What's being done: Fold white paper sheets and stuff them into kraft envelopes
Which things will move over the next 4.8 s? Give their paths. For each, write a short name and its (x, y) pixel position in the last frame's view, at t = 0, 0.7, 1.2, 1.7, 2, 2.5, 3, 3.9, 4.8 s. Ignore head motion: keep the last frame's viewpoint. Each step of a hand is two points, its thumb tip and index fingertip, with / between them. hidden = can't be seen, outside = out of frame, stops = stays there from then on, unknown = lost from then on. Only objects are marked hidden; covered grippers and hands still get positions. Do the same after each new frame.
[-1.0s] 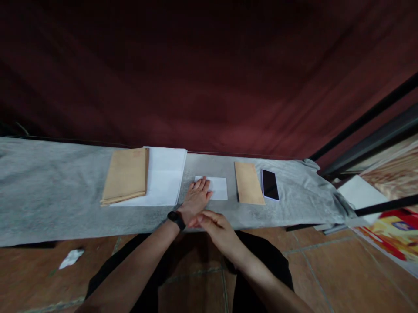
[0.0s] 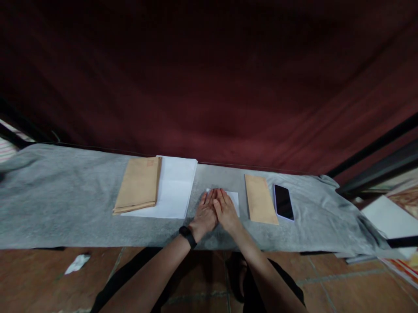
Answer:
folded white paper sheet: (223, 201) (220, 202) (221, 201) (222, 201) (222, 202) (221, 202) (220, 201) (219, 185) (216, 202)
left hand: (217, 210)/(222, 195) (216, 209)/(210, 193) (222, 213)/(221, 199) (219, 215)/(218, 199) (216, 213)/(214, 198) (211, 209)/(212, 196) (210, 205)/(209, 193) (205, 190)/(205, 176) (215, 212)/(218, 198)
right hand: (215, 201)/(216, 191) (224, 205)/(230, 192) (225, 205)/(231, 192) (225, 205)/(231, 192) (225, 204)/(232, 191) (222, 206)/(225, 193) (228, 203)/(230, 191) (232, 191)/(226, 189) (218, 208)/(216, 196)

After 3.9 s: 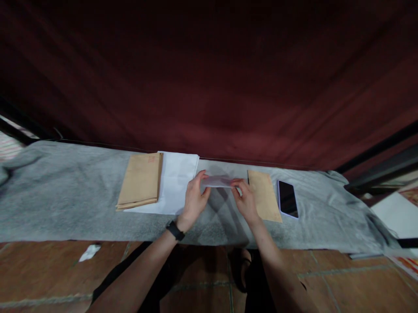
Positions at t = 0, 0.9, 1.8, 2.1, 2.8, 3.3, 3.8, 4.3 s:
folded white paper sheet: (221, 182) (219, 198) stops
left hand: (206, 187)/(207, 173) (217, 209)/(220, 194) (219, 215)/(217, 196) (217, 209)/(217, 195) (218, 208)/(213, 191) (216, 208)/(209, 191) (215, 205)/(213, 191) (217, 207)/(214, 192)
right hand: (234, 188)/(229, 186) (220, 205)/(218, 193) (231, 200)/(230, 190) (228, 201)/(228, 189) (226, 204)/(229, 191) (225, 203)/(230, 190) (223, 204)/(225, 190) (228, 202)/(229, 189)

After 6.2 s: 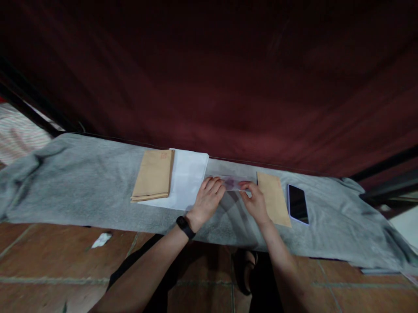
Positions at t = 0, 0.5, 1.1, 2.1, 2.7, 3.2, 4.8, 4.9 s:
folded white paper sheet: (231, 184) (229, 197) (229, 200) (229, 201) (229, 202) (231, 202) (236, 208) (236, 208)
kraft envelope: (153, 173) (153, 173) (153, 173) (153, 173) (153, 173) (153, 173) (138, 173) (148, 173)
left hand: (219, 193)/(226, 190) (217, 208)/(225, 203) (228, 216)/(228, 196) (227, 213)/(227, 198) (226, 215)/(225, 197) (225, 215)/(225, 199) (137, 188)/(124, 196) (151, 190)/(139, 196)
right hand: (242, 192)/(240, 192) (239, 207)/(231, 203) (228, 206)/(227, 193) (237, 201)/(240, 189) (237, 201)/(239, 189) (233, 204)/(235, 190) (228, 209)/(228, 195) (225, 208)/(224, 194)

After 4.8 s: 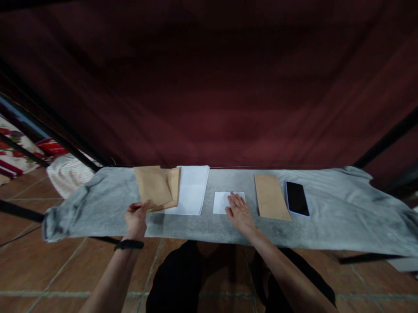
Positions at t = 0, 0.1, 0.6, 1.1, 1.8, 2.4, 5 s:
kraft envelope: (153, 186) (159, 185) (214, 188) (218, 187) (214, 196) (213, 197) (216, 199)
left hand: (153, 198)/(144, 205) (162, 198)/(154, 204) (222, 203)/(215, 207) (233, 213)/(233, 196) (222, 210)/(226, 185) (219, 209)/(225, 186) (214, 212)/(223, 191)
right hand: (228, 209)/(227, 198) (224, 208)/(223, 197) (227, 200)/(225, 197) (233, 195)/(232, 195) (234, 196)/(232, 196) (245, 186)/(244, 185) unknown

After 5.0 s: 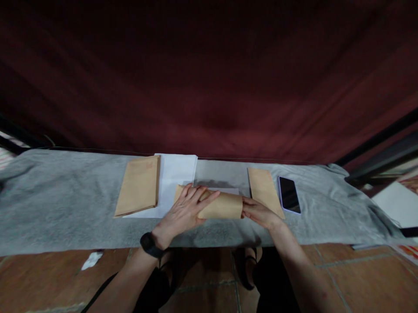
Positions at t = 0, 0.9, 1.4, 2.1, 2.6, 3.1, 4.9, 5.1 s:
folded white paper sheet: (222, 192) (222, 201) (242, 179) (236, 191) (232, 193) hidden hidden hidden
kraft envelope: (210, 203) (193, 191) (192, 191) (192, 191) (200, 192) (205, 195) (220, 183) (222, 188)
left hand: (206, 216)/(218, 193) (192, 205)/(197, 178) (191, 206)/(195, 177) (192, 203)/(196, 176) (201, 207)/(205, 177) (206, 211)/(210, 179) (222, 197)/(219, 192) (220, 200)/(219, 192)

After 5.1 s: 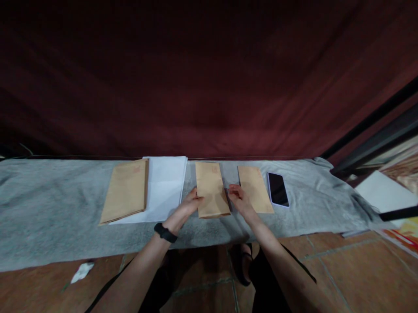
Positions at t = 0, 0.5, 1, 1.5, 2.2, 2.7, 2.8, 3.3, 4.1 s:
left hand: (209, 200)/(208, 191) (203, 196)/(204, 186) (219, 179)/(221, 171) (221, 203)/(222, 191) (219, 239)/(221, 222) (218, 249)/(220, 224) stops
right hand: (230, 194)/(228, 187) (212, 208)/(212, 194) (215, 206)/(212, 194) (226, 195)/(219, 198) (209, 208)/(206, 196) (208, 204)/(207, 192) (208, 200)/(207, 189) (209, 203)/(208, 190) (196, 194)/(195, 185)

